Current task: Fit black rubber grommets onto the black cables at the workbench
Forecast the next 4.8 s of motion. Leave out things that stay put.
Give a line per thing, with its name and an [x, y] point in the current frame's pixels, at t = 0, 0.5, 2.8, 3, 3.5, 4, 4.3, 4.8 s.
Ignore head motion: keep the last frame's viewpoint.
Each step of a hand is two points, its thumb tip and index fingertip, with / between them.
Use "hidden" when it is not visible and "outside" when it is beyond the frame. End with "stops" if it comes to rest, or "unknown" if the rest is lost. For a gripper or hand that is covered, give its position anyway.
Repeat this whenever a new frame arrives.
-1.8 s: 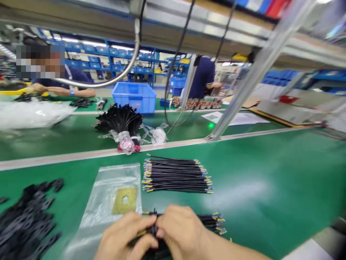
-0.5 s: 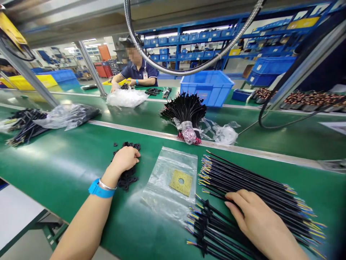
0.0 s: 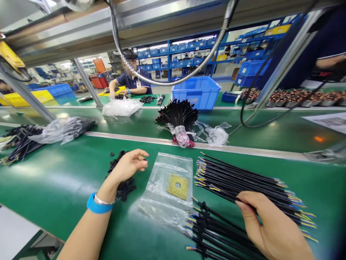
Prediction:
black cable with colored wire ends: [259, 211] [250, 213] [253, 253] [251, 235] [246, 235] [247, 228] hidden hidden
black rubber grommet: [144, 159] [180, 180] [210, 221] [210, 215] [207, 213] [208, 208] hidden hidden
black rubber grommet: hidden hidden hidden hidden hidden hidden [135, 159] [174, 178]
left hand: [146, 162]/[147, 158] [179, 180]/[181, 181] [217, 232]/[214, 233] [208, 224]/[209, 205] [198, 203]/[200, 192] [140, 162]/[138, 156] [135, 162]/[137, 163] [173, 179]/[177, 176]
right hand: [240, 204]/[236, 199] [233, 206]/[226, 205] [216, 231]/[212, 231] [223, 219]/[218, 224] [218, 221]/[212, 218] [222, 214]/[213, 207] [226, 208]/[216, 200] [226, 197]/[223, 200]

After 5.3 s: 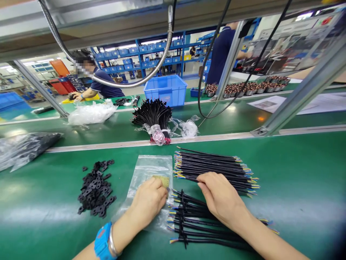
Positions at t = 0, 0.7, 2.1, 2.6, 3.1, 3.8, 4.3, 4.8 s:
black cable with colored wire ends: [214, 186] [216, 206] [219, 227] [224, 231] [218, 223] [215, 210] [216, 211] [218, 213]
black rubber grommet: [164, 189] [167, 194] [180, 211] [186, 219] [187, 212] [187, 203] [185, 202] [188, 207]
left hand: [166, 194]/[165, 197] [167, 191]/[161, 196] [185, 218]/[183, 210] [190, 225]/[192, 213] [181, 213]/[185, 206] [115, 173]/[115, 168] [119, 170]/[121, 169] [185, 211]/[186, 207]
right hand: [202, 184]/[198, 183] [196, 199]/[188, 195] [197, 218]/[191, 219] [197, 220]/[194, 229] [196, 216]/[191, 220] [196, 203]/[191, 200] [196, 193]/[196, 195] [194, 210]/[190, 211]

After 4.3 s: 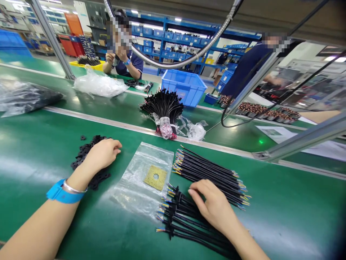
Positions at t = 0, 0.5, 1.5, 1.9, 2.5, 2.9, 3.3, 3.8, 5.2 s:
black cable with colored wire ends: hidden hidden hidden [211, 194] [217, 187] [218, 197] [212, 204] [215, 204] [216, 234]
black rubber grommet: hidden hidden hidden [106, 159] [160, 180] [164, 180] [166, 178] [169, 180] [181, 216]
left hand: [119, 148]/[121, 148] [180, 205]/[181, 201] [107, 152]/[109, 150] [102, 170]/[106, 169] [162, 182]/[162, 175] [161, 180]/[162, 183] [166, 174]/[163, 179] [171, 177]/[163, 181] [187, 228]/[189, 212]
right hand: [192, 191]/[191, 193] [188, 206]/[184, 206] [196, 189]/[192, 185] [195, 187]/[195, 184] [210, 185]/[204, 174] [203, 194]/[197, 184] [196, 199]/[189, 192] [197, 199]/[189, 193] [189, 218]/[184, 225]

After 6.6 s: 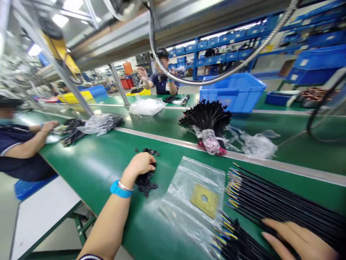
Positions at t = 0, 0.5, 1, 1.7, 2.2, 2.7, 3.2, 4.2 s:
black rubber grommet: [153, 164] [170, 162] [213, 199] [223, 209] [230, 215] [244, 239] outside [247, 230]
left hand: [154, 167]/[156, 164] [168, 163]/[172, 163] [210, 200]/[212, 200] [222, 204]/[214, 207] [235, 222]/[219, 209] [252, 256]/[241, 232] outside [171, 160]/[169, 157]

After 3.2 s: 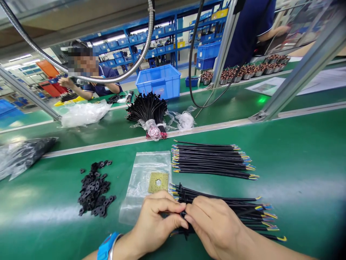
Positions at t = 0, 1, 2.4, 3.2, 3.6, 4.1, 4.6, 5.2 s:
black cable with colored wire ends: [224, 223] [217, 195] hidden hidden hidden hidden hidden hidden
black rubber grommet: [183, 214] [184, 191] hidden hidden hidden hidden hidden hidden
black cable with colored wire ends: hidden hidden [218, 174] [219, 186] [215, 194] [218, 195] [219, 212] [225, 226]
black rubber grommet: hidden hidden [112, 178] [166, 185] [166, 185] [170, 194] [177, 203] [183, 216]
left hand: [189, 224]/[188, 211] [119, 168]/[119, 164] [112, 180]/[117, 178] [165, 187]/[167, 188] [165, 181]/[162, 188] [171, 199]/[164, 195] [183, 215]/[177, 199] [189, 224]/[190, 210]
right hand: [193, 215]/[194, 228] [196, 185]/[189, 186] [204, 175]/[200, 171] [202, 185]/[194, 182] [196, 194]/[188, 193] [199, 193]/[190, 191] [201, 210]/[191, 208] [198, 218]/[191, 226]

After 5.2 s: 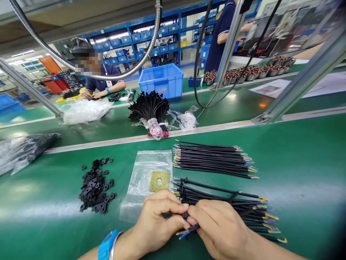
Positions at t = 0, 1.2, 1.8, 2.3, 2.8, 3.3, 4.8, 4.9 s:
black cable with colored wire ends: hidden [225, 183] [224, 183] [222, 191] [217, 195] [219, 197] [224, 223] [225, 224]
black rubber grommet: hidden [111, 181] [156, 182] [166, 185] [168, 187] [169, 188] [185, 213] [186, 213]
left hand: [190, 223]/[191, 209] [112, 182]/[114, 180] [158, 186]/[158, 177] [165, 187]/[166, 188] [167, 184]/[163, 189] [171, 192]/[164, 190] [193, 226]/[190, 211] [194, 224]/[190, 210]
right hand: [200, 218]/[192, 225] [203, 181]/[196, 176] [202, 180]/[194, 174] [204, 185]/[199, 182] [196, 196]/[188, 192] [199, 195]/[190, 190] [196, 217]/[189, 221] [195, 216]/[188, 219]

